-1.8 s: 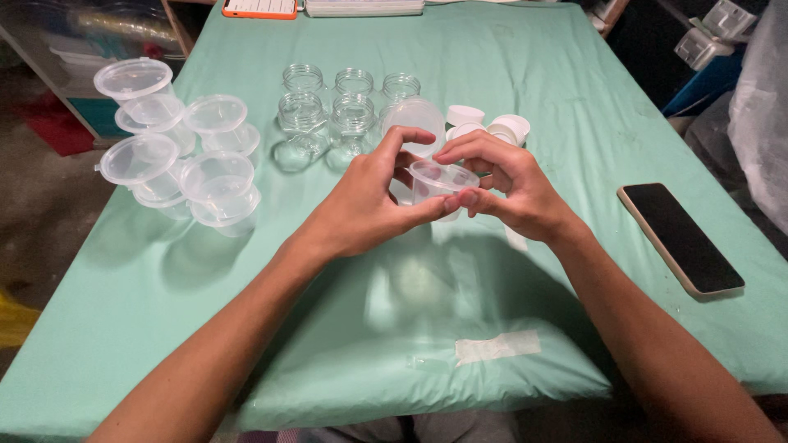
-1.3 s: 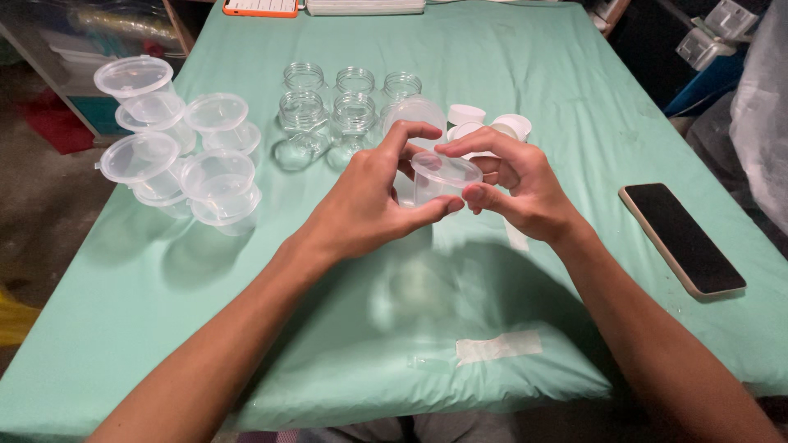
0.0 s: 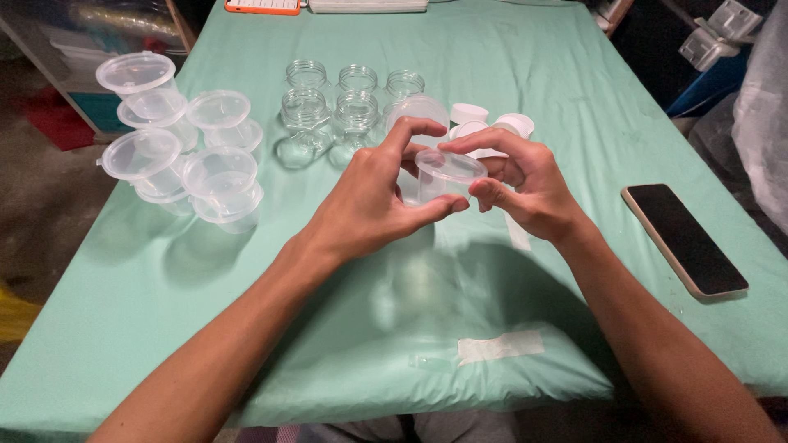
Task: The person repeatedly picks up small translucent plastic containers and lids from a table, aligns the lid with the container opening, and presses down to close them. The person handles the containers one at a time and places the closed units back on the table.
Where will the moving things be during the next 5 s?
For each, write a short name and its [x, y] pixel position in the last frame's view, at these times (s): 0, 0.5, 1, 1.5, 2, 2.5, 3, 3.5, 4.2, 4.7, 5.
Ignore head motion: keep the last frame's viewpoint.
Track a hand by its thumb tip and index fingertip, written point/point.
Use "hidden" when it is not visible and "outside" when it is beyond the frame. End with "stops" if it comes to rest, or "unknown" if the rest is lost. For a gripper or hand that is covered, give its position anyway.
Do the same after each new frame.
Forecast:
translucent plastic cup with hinged lid: [447, 180] [448, 180] [447, 179] [446, 177] [445, 177] [454, 213] [453, 191] [445, 178] [453, 186] [460, 194] [467, 217]
left hand: [459, 209]/[439, 131] [459, 207]/[439, 132] [460, 207]/[439, 131] [461, 205]/[436, 127] [462, 205]/[437, 128] [450, 248]/[479, 161] [456, 229]/[453, 162] [454, 210]/[434, 144] [462, 223]/[443, 132] [459, 233]/[447, 142] [450, 249]/[475, 156]
right hand: [475, 185]/[459, 151] [474, 181]/[458, 153] [473, 179]/[459, 154] [475, 172]/[478, 160] [478, 163]/[482, 156] [524, 122]/[517, 131] [467, 175]/[462, 167] [456, 193]/[453, 169] [480, 159]/[480, 169] [494, 153]/[491, 168] [543, 108]/[516, 135]

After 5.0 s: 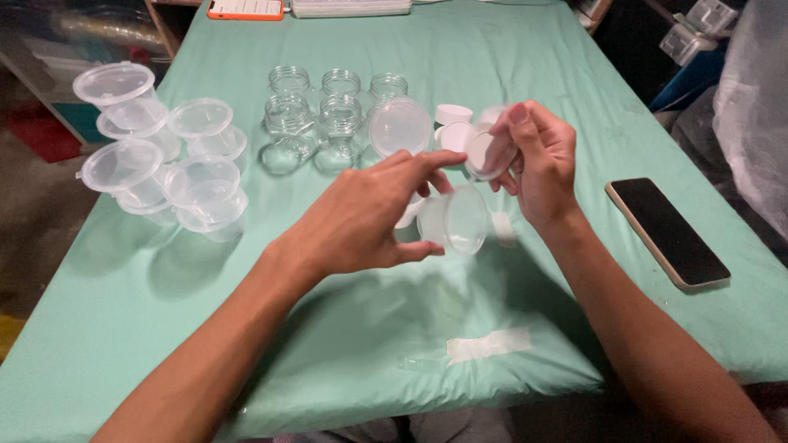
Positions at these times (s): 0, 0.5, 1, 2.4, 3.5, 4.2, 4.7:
translucent plastic cup with hinged lid: [453, 218] [442, 181] [402, 134] [399, 192] stops
left hand: [437, 249]/[458, 157] [437, 219]/[438, 153] [413, 191]/[400, 143] [414, 205]/[384, 173] [399, 194]/[372, 169] [265, 157]/[255, 126] [256, 152]/[250, 117]
right hand: [525, 109]/[500, 136] [492, 127]/[477, 134] [465, 158]/[456, 149] [436, 192]/[436, 191] stops

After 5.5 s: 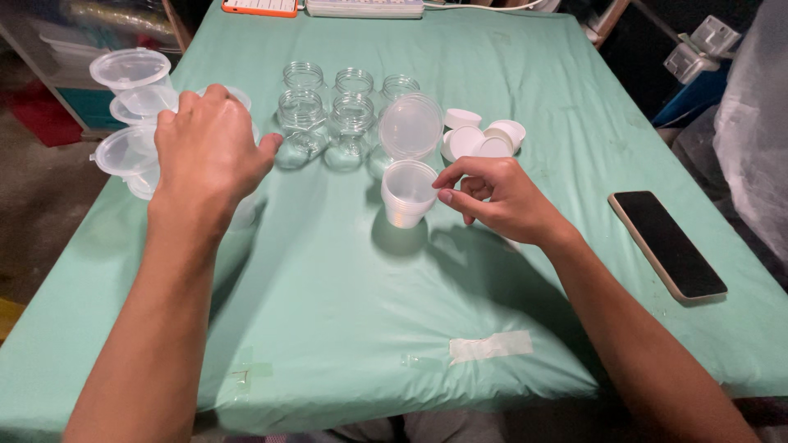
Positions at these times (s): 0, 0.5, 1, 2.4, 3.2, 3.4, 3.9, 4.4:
translucent plastic cup with hinged lid: [238, 101] [235, 83] [324, 59] [428, 178] [453, 181] [451, 176] [446, 175] [446, 169]
left hand: [273, 145]/[233, 134] [275, 131]/[244, 121] [333, 130]/[337, 85] [412, 165]/[425, 152] [444, 189]/[425, 151] [439, 181]/[419, 134] [449, 205]/[439, 121] [441, 206]/[436, 137]
right hand: [443, 195]/[440, 193] [443, 196]/[439, 193] [450, 190]/[444, 184] [467, 164]/[461, 160] [473, 169]/[471, 156] [476, 167]/[472, 154] [459, 204]/[450, 146] [452, 213]/[465, 125]

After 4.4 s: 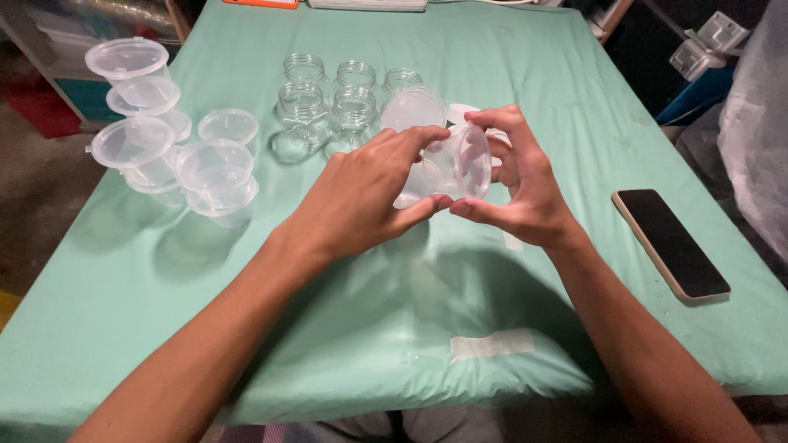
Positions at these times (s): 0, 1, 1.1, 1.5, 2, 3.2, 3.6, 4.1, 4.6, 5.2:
left hand: [444, 202]/[440, 131] [450, 193]/[427, 166] [451, 198]/[426, 173] [454, 191]/[430, 173] [458, 206]/[421, 178] [455, 205]/[420, 168] stops
right hand: [455, 209]/[469, 119] [467, 174]/[460, 147] [465, 173]/[458, 152] [473, 173]/[461, 152] [469, 171]/[461, 155] [478, 162]/[465, 157] stops

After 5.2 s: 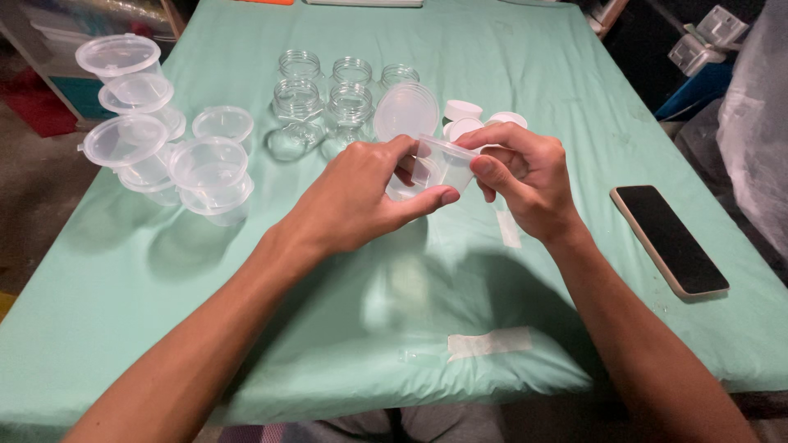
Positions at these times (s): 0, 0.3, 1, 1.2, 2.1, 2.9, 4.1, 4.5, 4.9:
translucent plastic cup with hinged lid: [441, 166] [441, 167] [441, 167] [440, 167] [439, 164] [455, 210] [437, 171] [445, 134] [413, 180]
left hand: [450, 203]/[417, 164] [450, 202]/[418, 166] [450, 201]/[417, 166] [449, 202]/[416, 163] [449, 200]/[418, 159] [442, 244]/[444, 184] [433, 206]/[455, 133] [442, 187]/[417, 119] [416, 190]/[391, 165]
right hand: [477, 159]/[467, 150] [475, 159]/[466, 150] [475, 160]/[466, 149] [475, 160]/[466, 150] [482, 154]/[466, 150] [531, 109]/[500, 126] [535, 106]/[526, 99] [534, 106]/[506, 110] [490, 131]/[478, 147]

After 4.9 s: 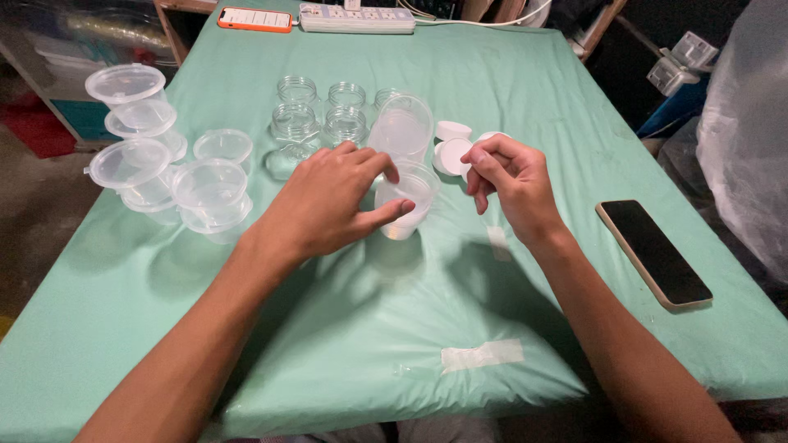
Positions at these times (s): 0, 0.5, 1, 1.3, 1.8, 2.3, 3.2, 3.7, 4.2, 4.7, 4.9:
left hand: [408, 207]/[384, 182] [391, 204]/[383, 191] [394, 209]/[382, 184] [388, 191]/[373, 168] [293, 155]/[279, 127] [253, 168]/[278, 133] [249, 171]/[273, 134] [248, 177]/[272, 139] [247, 155]/[272, 127] [262, 142]/[299, 121] [280, 149]/[317, 124]
right hand: [478, 150]/[467, 165] [459, 168]/[452, 179] [455, 176]/[449, 184] [452, 179]/[448, 187] [441, 189]/[435, 197] [440, 190]/[436, 199] [439, 192]/[433, 198] [439, 196]/[433, 199] [438, 199]/[434, 200] stops

